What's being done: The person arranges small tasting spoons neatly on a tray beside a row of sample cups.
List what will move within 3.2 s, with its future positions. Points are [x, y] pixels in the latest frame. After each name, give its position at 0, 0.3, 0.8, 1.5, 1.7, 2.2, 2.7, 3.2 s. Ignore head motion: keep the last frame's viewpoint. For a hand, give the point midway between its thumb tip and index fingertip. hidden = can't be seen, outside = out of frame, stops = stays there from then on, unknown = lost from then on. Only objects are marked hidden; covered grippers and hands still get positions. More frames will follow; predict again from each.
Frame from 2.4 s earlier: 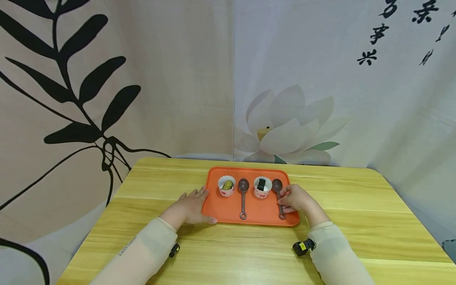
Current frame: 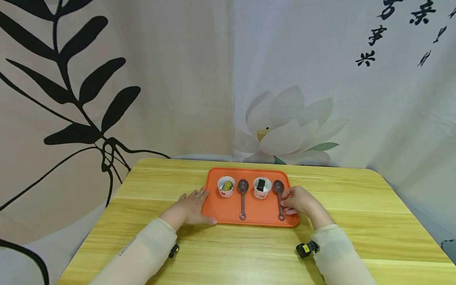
right hand: [278, 202] [280, 201] [285, 200] [290, 203] [293, 202] [298, 203] [302, 203] unknown

